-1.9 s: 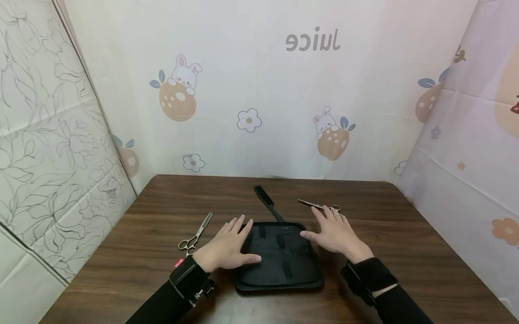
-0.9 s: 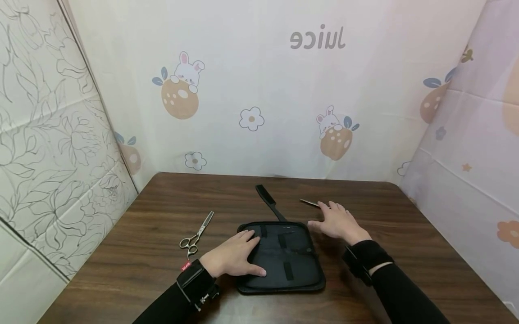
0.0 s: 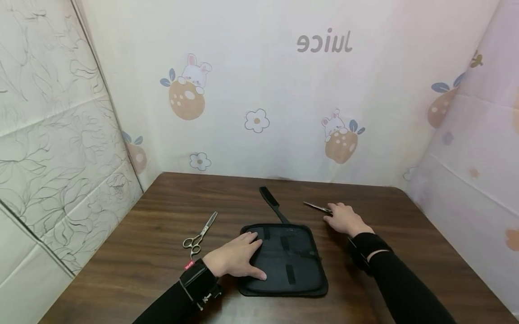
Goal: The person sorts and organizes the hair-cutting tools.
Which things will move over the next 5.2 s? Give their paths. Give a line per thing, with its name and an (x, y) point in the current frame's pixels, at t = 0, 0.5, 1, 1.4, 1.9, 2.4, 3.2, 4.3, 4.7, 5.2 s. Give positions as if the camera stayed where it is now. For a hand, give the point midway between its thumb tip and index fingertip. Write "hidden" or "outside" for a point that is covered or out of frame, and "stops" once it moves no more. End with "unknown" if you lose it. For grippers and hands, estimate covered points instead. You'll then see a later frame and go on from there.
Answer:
silver pointed hair-cutting scissors: (325, 210) (325, 209) (327, 214) (328, 218) (324, 222) (321, 223) (314, 224) (305, 226) (302, 226) (298, 226)
right hand: (336, 213) (336, 214) (342, 221) (341, 225) (336, 228) (335, 231) (329, 233) (319, 235) (314, 234) (310, 233)

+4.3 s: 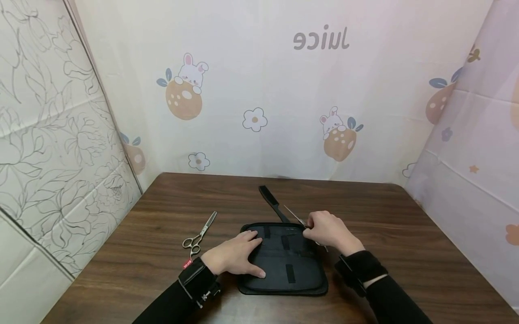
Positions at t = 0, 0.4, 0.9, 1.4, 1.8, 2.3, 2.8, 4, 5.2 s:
silver pointed hair-cutting scissors: (304, 224) (301, 224) (297, 225) (296, 225) (293, 225) (292, 225) (293, 225) (288, 223) (282, 222)
right hand: (319, 233) (314, 232) (309, 231) (306, 231) (305, 228) (304, 229) (303, 229) (298, 228) (294, 228)

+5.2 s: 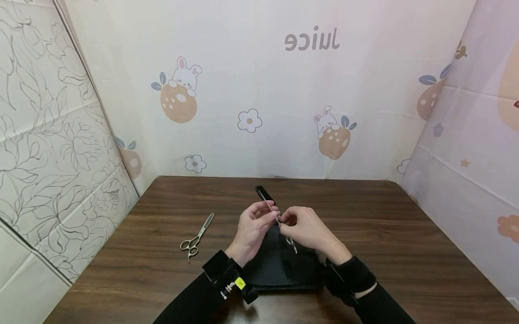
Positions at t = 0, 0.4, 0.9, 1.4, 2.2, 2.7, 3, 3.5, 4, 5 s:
silver pointed hair-cutting scissors: (278, 221) (276, 219) (272, 218) (271, 220) (263, 214) (260, 214) (256, 213) (252, 211) (248, 210) (246, 213)
left hand: (283, 208) (281, 207) (278, 203) (278, 205) (271, 199) (271, 201) (269, 200) (268, 201) (265, 205) (261, 211)
right hand: (289, 226) (287, 226) (291, 223) (296, 233) (301, 254) stops

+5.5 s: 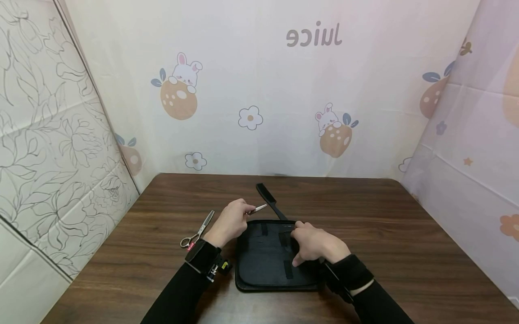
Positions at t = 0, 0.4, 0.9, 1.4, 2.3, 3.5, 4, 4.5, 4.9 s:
silver pointed hair-cutting scissors: (245, 213) (244, 218) (243, 221) (241, 222) (237, 225) (239, 227) (239, 227) (242, 227) (244, 228)
left hand: (259, 214) (258, 219) (255, 223) (253, 226) (250, 231) (253, 233) (254, 233) (257, 234) (258, 235)

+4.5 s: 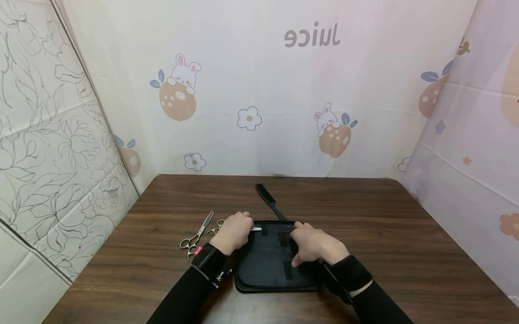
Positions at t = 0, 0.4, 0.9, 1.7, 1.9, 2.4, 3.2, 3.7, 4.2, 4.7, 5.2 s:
silver pointed hair-cutting scissors: (241, 228) (243, 229) (245, 230) (245, 230) (245, 231) (244, 231) (244, 232) (247, 230) (249, 230) stops
left hand: (256, 234) (258, 235) (259, 236) (259, 236) (258, 235) (248, 234) (240, 233) (243, 232) (247, 234) (247, 233) (251, 234)

